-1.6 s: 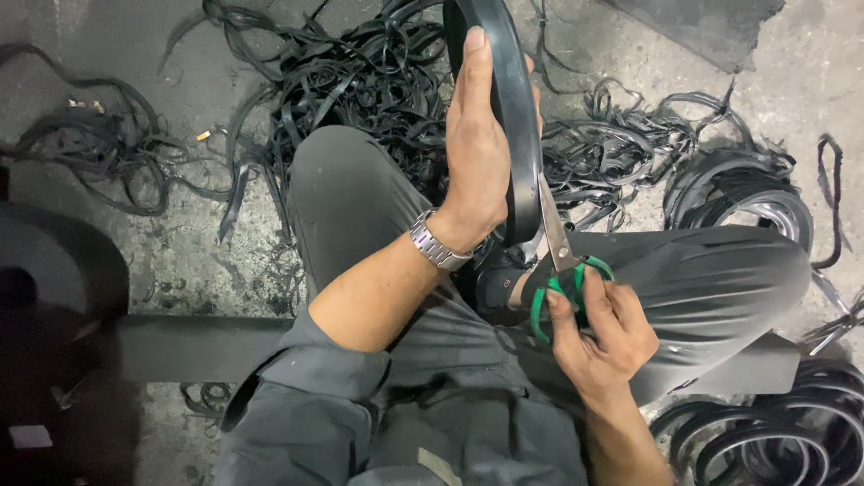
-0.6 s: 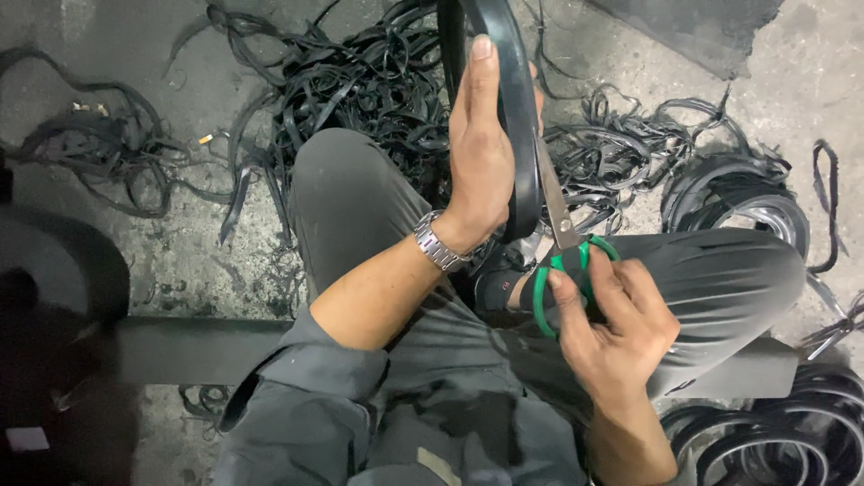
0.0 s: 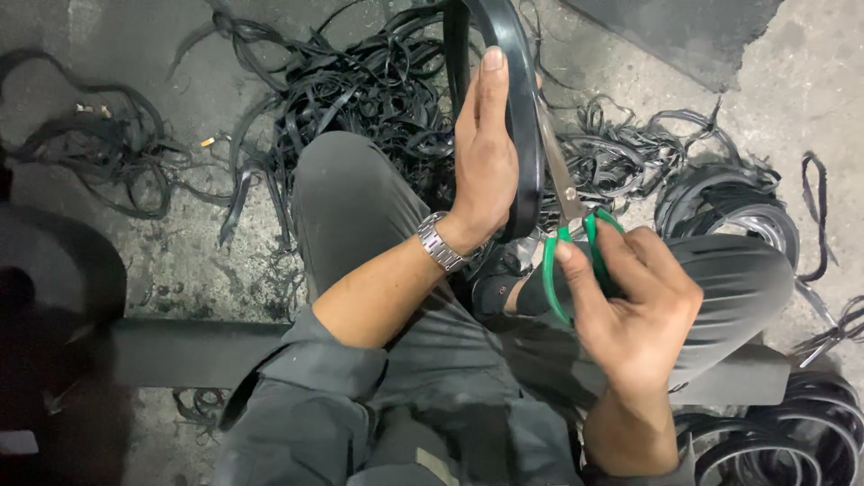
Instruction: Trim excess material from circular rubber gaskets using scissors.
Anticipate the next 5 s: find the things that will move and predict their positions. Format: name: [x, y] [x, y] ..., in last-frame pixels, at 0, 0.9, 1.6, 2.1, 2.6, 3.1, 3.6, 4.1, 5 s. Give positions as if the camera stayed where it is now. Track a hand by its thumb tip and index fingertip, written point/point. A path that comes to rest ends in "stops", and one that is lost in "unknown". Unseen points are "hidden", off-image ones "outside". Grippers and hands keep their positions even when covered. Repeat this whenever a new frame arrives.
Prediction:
green-handled scissors: [571, 205] [639, 183] [552, 249] [554, 241] [573, 210] [650, 179] [584, 249] [554, 254] [555, 252]
smooth black rubber ring gasket: [502, 108] [545, 157] [496, 120] [503, 118] [514, 112] [543, 140] [517, 111] [510, 114] [504, 115]
left hand: [490, 66]/[537, 79] [533, 97]/[570, 101] [475, 56]/[527, 81] [482, 60]/[528, 76] [513, 79]/[548, 102] [537, 94]/[572, 89] [504, 60]/[551, 93] [481, 58]/[537, 94] [477, 59]/[531, 93]
right hand: [561, 246]/[595, 220] [637, 212]/[653, 189] [544, 284]/[576, 261] [544, 274]/[578, 253] [561, 249]/[595, 228] [643, 214]/[663, 193] [577, 282]/[606, 259] [548, 288]/[575, 267] [546, 285]/[580, 264]

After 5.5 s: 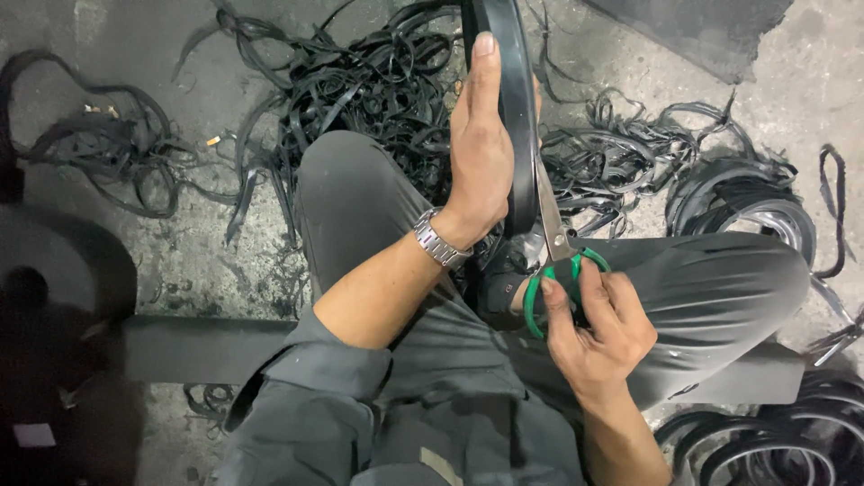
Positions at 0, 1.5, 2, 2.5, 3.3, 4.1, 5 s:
green-handled scissors: [559, 244] [562, 258] [561, 251] [555, 241] [606, 230] [565, 234] [573, 242]
smooth black rubber ring gasket: [506, 108] [513, 116] [509, 113] [504, 116] [550, 144] [520, 123] [520, 128]
left hand: [478, 51]/[529, 90] [495, 56]/[547, 88] [489, 60]/[542, 86] [471, 50]/[530, 79] [540, 87]/[578, 106] [506, 115]/[512, 62] [497, 75]/[553, 93]
right hand: [549, 277]/[583, 259] [553, 293]/[583, 272] [552, 284]/[585, 266] [542, 277]/[575, 258] [598, 267]/[619, 239] [548, 271]/[587, 247] [563, 288]/[594, 253]

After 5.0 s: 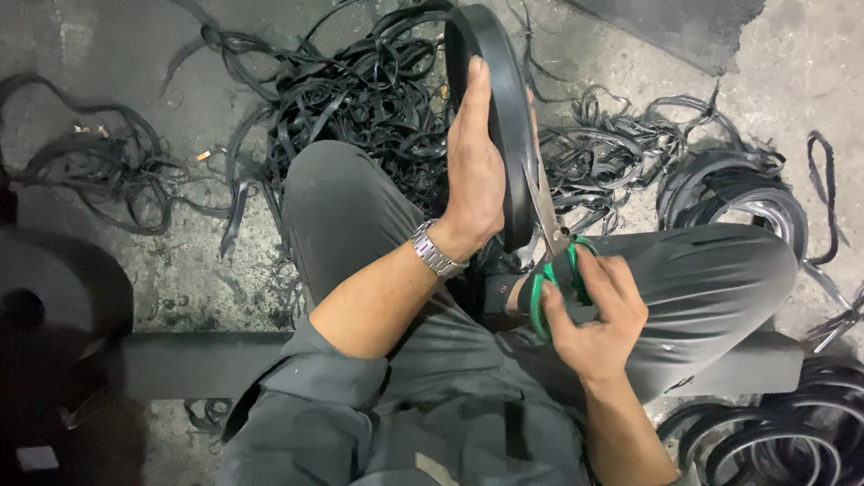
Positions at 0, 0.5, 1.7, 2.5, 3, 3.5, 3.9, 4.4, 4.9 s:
green-handled scissors: [556, 238] [554, 221] [551, 224] [557, 234] [553, 214] [559, 215] [558, 239] [556, 213] [556, 214]
smooth black rubber ring gasket: [495, 127] [494, 132] [485, 120] [488, 115] [496, 115] [494, 110] [490, 110] [489, 117] [483, 109]
left hand: [469, 76]/[527, 91] [474, 82]/[530, 93] [469, 78]/[523, 91] [463, 67]/[537, 90] [492, 112]/[492, 68] [489, 111]/[484, 68] [468, 71]/[516, 54] [480, 84]/[527, 76] [468, 77]/[521, 76]
right hand: [549, 284]/[577, 247] [545, 269]/[579, 227] [539, 262]/[575, 236] [549, 276]/[579, 243] [534, 252]/[578, 220] [547, 254]/[583, 229] [549, 284]/[581, 244] [545, 254]/[581, 219] [544, 256]/[581, 226]

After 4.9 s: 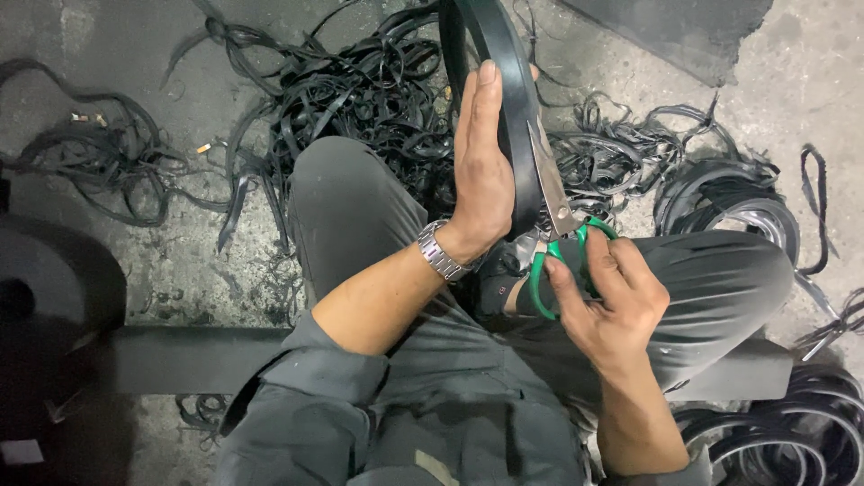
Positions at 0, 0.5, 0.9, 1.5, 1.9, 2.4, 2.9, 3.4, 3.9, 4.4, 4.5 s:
green-handled scissors: [563, 217] [568, 222] [626, 220] [671, 185] [800, 246] [785, 279] [761, 241] [760, 289] [769, 376] outside outside
smooth black rubber ring gasket: [494, 111] [494, 113] [493, 103] [560, 162] [572, 183] [550, 195] [541, 172] [573, 153] [604, 230] hidden hidden
left hand: [482, 78]/[533, 79] [485, 80]/[529, 79] [557, 101]/[553, 95] [422, 130]/[466, 177] [477, 77]/[499, 121] [531, 102]/[527, 132] [637, 109]/[600, 128] [762, 77]/[717, 67] [804, 181]/[780, 158] [563, 39]/[536, 31] [484, 22]/[460, 19]
right hand: [550, 258]/[588, 230] [561, 263]/[590, 232] [598, 250]/[623, 224] [670, 218]/[629, 198] [780, 306]/[723, 255] [772, 311]/[720, 286] [735, 283]/[703, 254] [754, 318]/[727, 290] [732, 367]/[748, 364] outside [849, 473]/outside

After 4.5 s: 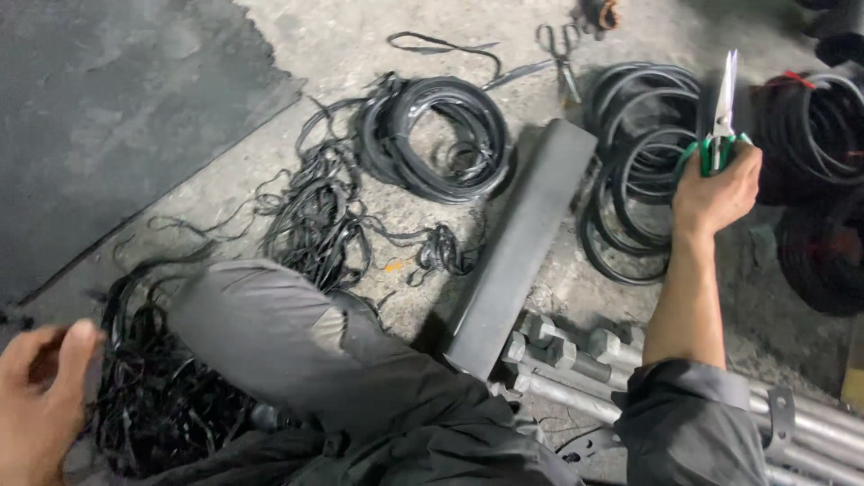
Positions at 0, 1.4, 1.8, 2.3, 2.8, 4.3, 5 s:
green-handled scissors: [721, 127] [430, 172] [441, 148] [522, 20] [295, 140] [306, 80] [328, 111]
black rubber ring gasket with ragged flash: [437, 138] [426, 149] [423, 148] [478, 139] [220, 260] [131, 249] [156, 260]
left hand: [92, 337]/[85, 348] [169, 422]/[154, 422] [172, 415]/[160, 416] [175, 417]/[159, 419] [119, 372]/outside outside [36, 357]/outside
right hand: [687, 156]/[721, 147] [432, 180]/[452, 161] [452, 159]/[462, 139] [516, 48]/[532, 31] [317, 184]/[302, 133] [352, 124]/[310, 123] [285, 192]/[263, 145]

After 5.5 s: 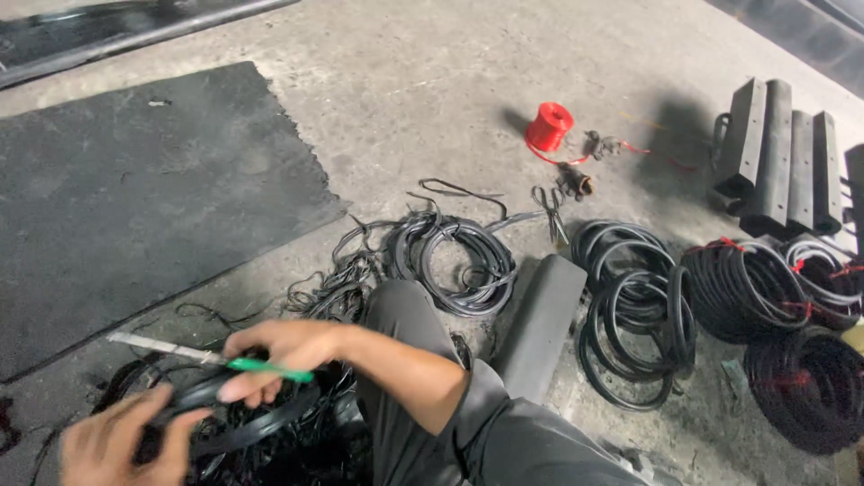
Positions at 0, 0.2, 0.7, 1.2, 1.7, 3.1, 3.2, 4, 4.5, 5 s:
green-handled scissors: [216, 359] [202, 367] [348, 251] [394, 211] [371, 206] [430, 186] [435, 181] [323, 271] [311, 271] [291, 268]
black rubber ring gasket with ragged flash: [229, 412] [236, 409] [294, 350] [342, 319] [292, 313] [346, 263] [349, 257] [259, 354] [286, 356] [266, 384]
left hand: [198, 421]/[168, 401] [213, 409]/[200, 393] outside outside [224, 367]/[192, 326] outside outside [289, 338]/[293, 323] [292, 329]/[299, 317] [290, 336]/[305, 330]
right hand: [230, 390]/[228, 380] [220, 406]/[234, 384] [342, 284]/[347, 256] [399, 238]/[392, 242] [374, 223]/[381, 245] [438, 198]/[415, 224] [451, 194]/[417, 217] [326, 296]/[313, 296] [309, 295]/[318, 296] [298, 289]/[291, 304]

